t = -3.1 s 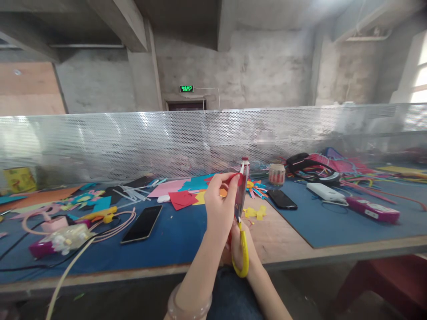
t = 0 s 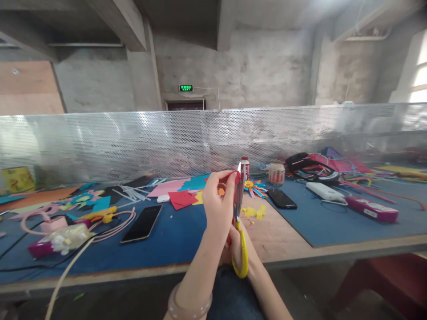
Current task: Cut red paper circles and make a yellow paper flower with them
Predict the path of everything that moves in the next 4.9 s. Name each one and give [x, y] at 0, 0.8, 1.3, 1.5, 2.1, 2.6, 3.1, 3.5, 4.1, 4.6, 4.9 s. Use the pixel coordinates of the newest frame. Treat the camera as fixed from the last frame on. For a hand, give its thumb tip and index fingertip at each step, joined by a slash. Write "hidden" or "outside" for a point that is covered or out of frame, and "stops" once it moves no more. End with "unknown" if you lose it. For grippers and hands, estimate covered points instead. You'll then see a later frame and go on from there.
red paper circle: [232, 177] [233, 178] [231, 177] [231, 176] [229, 174] [228, 174] [223, 177] [227, 178] [234, 180] stops
left hand: [234, 175]/[234, 175] [236, 177]/[236, 176] [234, 176]/[236, 174] [233, 176]/[235, 173] [232, 173]/[229, 169] [229, 176]/[221, 168] [224, 177]/[223, 177] [230, 177]/[230, 177] [237, 180]/[234, 181] stops
right hand: [225, 221]/[223, 229] [227, 217]/[225, 229] [226, 219]/[225, 230] [226, 218]/[225, 230] [225, 218]/[227, 231] [225, 221]/[227, 216] [231, 215]/[229, 219] [229, 218]/[228, 225] [229, 219]/[231, 229] stops

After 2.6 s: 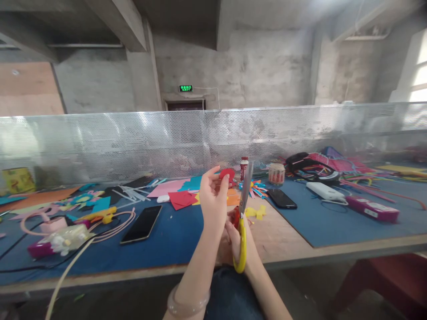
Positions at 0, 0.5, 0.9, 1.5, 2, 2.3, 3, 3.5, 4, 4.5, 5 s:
red paper circle: [228, 174] [222, 177] [227, 178] [234, 180] [234, 181] [234, 180] stops
left hand: [228, 176]/[220, 168] [224, 177]/[222, 177] [229, 177]/[230, 177] [237, 180]/[234, 181] [238, 180]/[235, 180] [237, 180]/[235, 180] [236, 178]/[235, 179] [237, 175]/[234, 180] [235, 175]/[234, 180] [237, 176]/[235, 182] [234, 176]/[233, 184]
right hand: [225, 221]/[227, 216] [231, 216]/[229, 220] [229, 218]/[228, 225] [229, 219]/[231, 229] [228, 220]/[231, 228] [229, 218]/[231, 229] [228, 218]/[229, 230] [229, 217]/[231, 230] [230, 218]/[230, 229] [226, 222]/[225, 227] [223, 225]/[224, 231]

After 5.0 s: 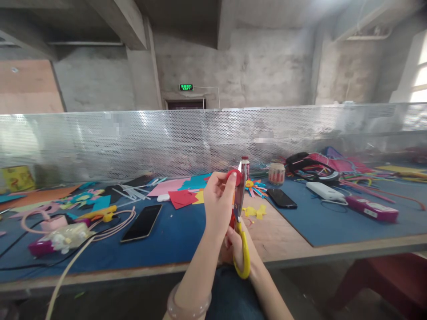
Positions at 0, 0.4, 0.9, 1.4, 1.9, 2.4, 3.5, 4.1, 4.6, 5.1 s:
scissors with yellow and red handles: [239, 220] [239, 220] [240, 220] [241, 220] [241, 219] [241, 219] [219, 188] [223, 158] [217, 174] [212, 187]
red paper circle: [234, 176] [236, 177] [238, 179] [238, 179] [237, 177] [236, 176] [213, 193] [228, 180] [203, 181] [196, 175]
left hand: [234, 175]/[234, 183] [236, 176]/[234, 183] [239, 179]/[238, 182] [240, 178]/[240, 181] [239, 176]/[239, 176] [238, 175]/[238, 177] [216, 190]/[215, 192] [225, 177]/[225, 181] [206, 177]/[205, 179] [199, 175]/[196, 175]
right hand: [223, 224]/[224, 230] [225, 224]/[225, 227] [228, 217]/[225, 224] [230, 218]/[227, 228] [229, 219]/[228, 230] [229, 218]/[226, 228] [219, 192]/[224, 201] [219, 177]/[225, 164] unknown

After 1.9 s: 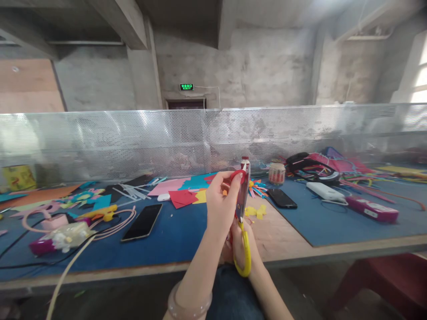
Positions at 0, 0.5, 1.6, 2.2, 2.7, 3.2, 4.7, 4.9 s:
scissors with yellow and red handles: [241, 219] [241, 219] [220, 188] [224, 158] [218, 174] [212, 187] [211, 179] [204, 185]
red paper circle: [238, 177] [236, 176] [213, 193] [229, 179] [204, 181] [197, 174] [202, 168] [199, 177]
left hand: [240, 176]/[240, 176] [239, 175]/[238, 177] [217, 189]/[216, 192] [225, 176]/[226, 181] [207, 176]/[205, 179] [200, 175]/[197, 174] [205, 167]/[202, 168] [198, 174]/[199, 174]
right hand: [229, 219]/[229, 230] [229, 217]/[227, 228] [220, 192]/[224, 201] [219, 176]/[226, 164] unknown

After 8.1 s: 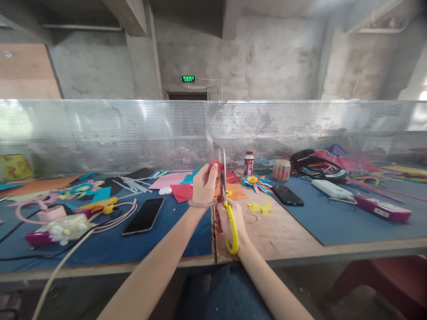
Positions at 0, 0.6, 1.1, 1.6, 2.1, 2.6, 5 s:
scissors with yellow and red handles: [224, 200] [224, 201] [224, 201] [224, 200] [230, 197] [236, 191] [287, 215]
red paper circle: [216, 168] [215, 167] [215, 164] [215, 164] [214, 161] [209, 172] [247, 188]
left hand: [216, 166]/[216, 178] [212, 162]/[211, 176] [211, 159]/[211, 174] [212, 160]/[210, 175] [212, 158]/[214, 165] [217, 168]/[216, 173] [246, 188]/[252, 195]
right hand: [218, 203]/[219, 212] [218, 204]/[219, 213] [217, 203]/[219, 213] [218, 204]/[221, 214] [220, 198]/[221, 203] [225, 202]/[231, 202] [280, 226]/[280, 230]

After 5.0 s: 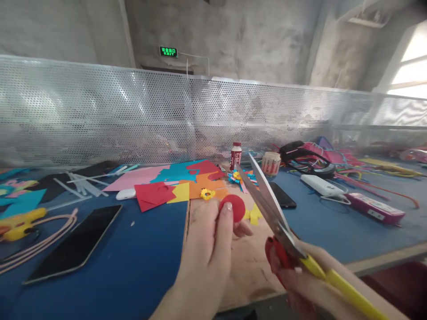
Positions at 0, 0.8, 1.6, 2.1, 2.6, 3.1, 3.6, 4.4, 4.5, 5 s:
scissors with yellow and red handles: [290, 244] [243, 189] [244, 197] stops
red paper circle: [234, 208] [215, 163] [221, 180] [223, 182] [224, 181] [222, 181] [219, 181] stops
left hand: [231, 209]/[240, 218] [216, 160]/[217, 172] [219, 177]/[219, 191] [222, 179]/[221, 192] [224, 179]/[222, 192] [222, 178]/[218, 192] [216, 176]/[219, 187] [214, 175]/[217, 186] [214, 176]/[216, 187] [218, 175]/[218, 188]
right hand: [279, 263]/[281, 269] [237, 196]/[235, 198] [240, 205]/[238, 208] [240, 206]/[240, 209] [242, 206]/[241, 210] [242, 207]/[244, 211] stops

